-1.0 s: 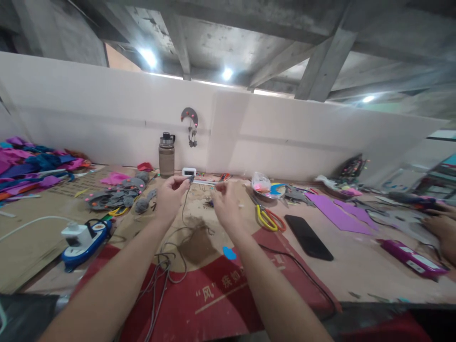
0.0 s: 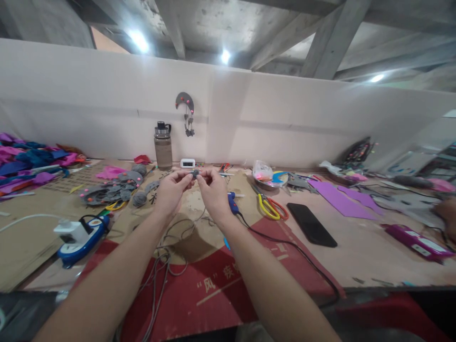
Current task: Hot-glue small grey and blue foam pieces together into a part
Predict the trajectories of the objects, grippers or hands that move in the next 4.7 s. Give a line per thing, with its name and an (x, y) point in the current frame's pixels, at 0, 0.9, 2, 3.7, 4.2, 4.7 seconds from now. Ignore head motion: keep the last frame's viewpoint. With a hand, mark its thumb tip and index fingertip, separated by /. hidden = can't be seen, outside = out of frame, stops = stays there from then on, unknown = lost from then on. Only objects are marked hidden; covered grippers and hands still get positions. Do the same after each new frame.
yellow and red handled scissors: (267, 204) (267, 204) (267, 204) hidden (269, 203) (230, 188)
small grey foam piece: (195, 174) (201, 179) (201, 180) (174, 168) stops
left hand: (194, 176)/(193, 174) (197, 178)/(201, 177) (199, 181)/(201, 180) (174, 169)/(173, 169) stops
right hand: (200, 176)/(199, 176) (204, 180)/(205, 182) (202, 180)/(203, 184) unknown

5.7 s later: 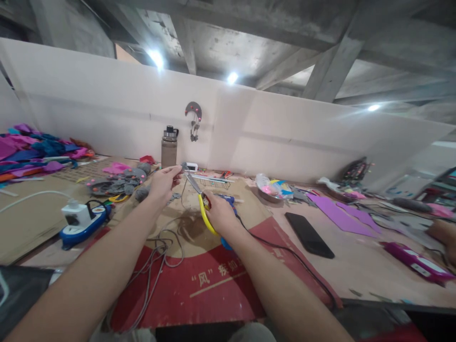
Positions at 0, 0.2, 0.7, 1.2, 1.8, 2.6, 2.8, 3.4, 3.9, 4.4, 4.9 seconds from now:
yellow and red handled scissors: (203, 201) (203, 201) (204, 199) (205, 197) (205, 197) (192, 228) (192, 230) (202, 232) stops
small grey foam piece: (184, 167) (184, 168) (186, 169) (186, 169) (185, 170) (182, 164) (189, 166) (201, 176) (212, 187) (217, 191) (213, 187)
left hand: (182, 167)/(181, 168) (183, 168)/(182, 169) (184, 169)/(184, 169) (183, 170)/(184, 169) (183, 170)/(183, 171) (181, 162)/(180, 164) (189, 165)/(187, 167) (202, 174)/(201, 175) (213, 184)/(212, 185) (218, 189)/(217, 188) (213, 185)/(213, 186)
right hand: (204, 206)/(202, 194) (206, 205)/(205, 192) (208, 203)/(207, 192) (210, 202)/(208, 191) (210, 202)/(209, 193) (200, 234)/(199, 222) (197, 224)/(201, 223) (207, 206)/(205, 209) (219, 183)/(215, 187) (220, 184)/(219, 188) (217, 186)/(217, 191)

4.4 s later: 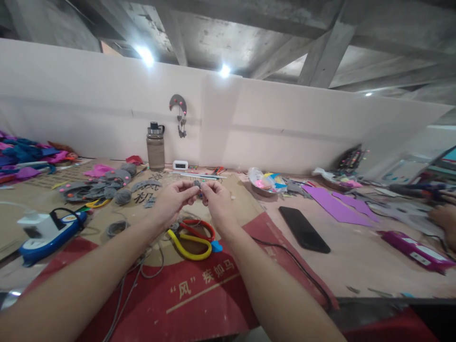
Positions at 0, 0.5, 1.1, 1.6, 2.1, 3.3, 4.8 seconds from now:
blue hot glue gun: hidden hidden (213, 198) (220, 177) (203, 175) stops
small grey foam piece: (199, 191) (195, 187) (187, 179) (177, 174) (168, 169) stops
left hand: (199, 188)/(199, 187) (194, 184)/(195, 186) (185, 179)/(183, 178) (176, 172)/(172, 174) (166, 170)/(165, 171) stops
right hand: (202, 183)/(203, 187) (199, 186)/(200, 191) (214, 202)/(220, 203) (216, 189)/(214, 185) (196, 191)/(195, 186) stops

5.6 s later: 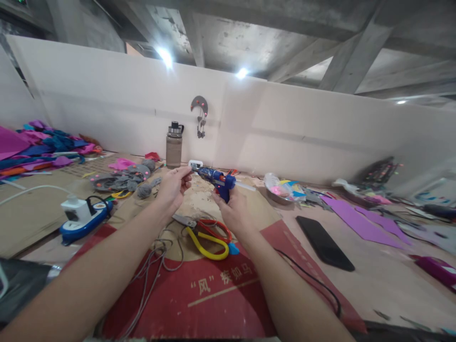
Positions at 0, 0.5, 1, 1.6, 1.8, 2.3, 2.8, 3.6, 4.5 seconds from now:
blue hot glue gun: (220, 180) (220, 179) (221, 179) (222, 179) (221, 179) (222, 178) (222, 179) (232, 190) (252, 203)
small grey foam piece: (193, 169) (194, 170) (193, 169) (193, 168) (194, 170) (194, 169) (194, 169) (198, 168) (215, 184)
left hand: (193, 167)/(190, 169) (194, 167)/(191, 169) (192, 166)/(190, 168) (191, 167)/(190, 168) (192, 167)/(190, 169) (192, 167)/(191, 169) (193, 167)/(191, 169) (196, 169)/(196, 169) (217, 183)/(211, 178)
right hand: (215, 193)/(216, 189) (216, 193)/(216, 189) (216, 193)/(216, 189) (217, 193)/(217, 189) (216, 193)/(216, 189) (216, 193)/(216, 189) (217, 193)/(217, 190) (230, 198)/(231, 198) (220, 187)/(217, 182)

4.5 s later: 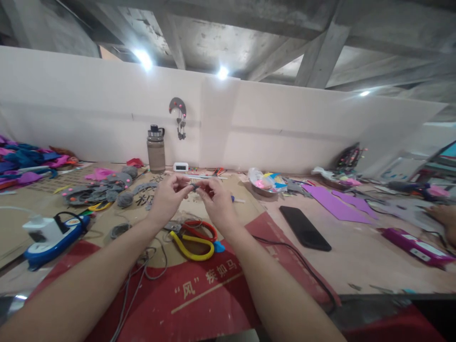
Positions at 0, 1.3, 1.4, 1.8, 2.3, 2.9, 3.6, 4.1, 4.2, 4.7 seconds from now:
small grey foam piece: (195, 186) (190, 189) (193, 191) (195, 195) (196, 195) (191, 190) (189, 182) (188, 183) (186, 182) (194, 188)
left hand: (195, 186)/(191, 181) (191, 189)/(185, 185) (192, 190)/(188, 185) (195, 194)/(193, 190) (196, 197)/(194, 193) (192, 189)/(187, 186) (187, 183)/(188, 179) (187, 182)/(187, 181) (185, 180)/(186, 182) (194, 188)/(193, 183)
right hand: (199, 189)/(196, 185) (198, 192)/(197, 193) (197, 193)/(195, 191) (197, 195)/(195, 197) (199, 195)/(197, 199) (195, 194)/(193, 199) (190, 200)/(176, 203) (188, 199)/(180, 199) (182, 204)/(178, 200) (197, 191)/(195, 186)

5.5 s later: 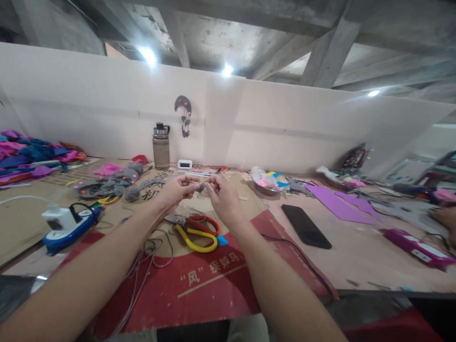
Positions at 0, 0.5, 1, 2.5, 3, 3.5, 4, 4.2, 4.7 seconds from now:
small grey foam piece: (201, 187) (199, 188) (199, 185) (199, 185) (199, 186) (171, 162) (179, 169) (179, 169) (160, 158)
grey string: (150, 248) (150, 248) (150, 248) (150, 248) (150, 248) (150, 248) (150, 248) (150, 248) (150, 238)
left hand: (200, 186)/(199, 181) (200, 190)/(199, 181) (199, 187)/(198, 179) (202, 190)/(201, 180) (200, 190)/(200, 179) (171, 163)/(169, 162) (178, 169)/(178, 166) (178, 169)/(177, 168) (158, 160)/(156, 159)
right hand: (206, 183)/(205, 185) (202, 190)/(200, 191) (200, 189)/(199, 188) (202, 187)/(201, 190) (204, 190)/(203, 188) (174, 225)/(161, 233) (159, 258)/(146, 260) (162, 249)/(149, 253) (148, 295)/(140, 298)

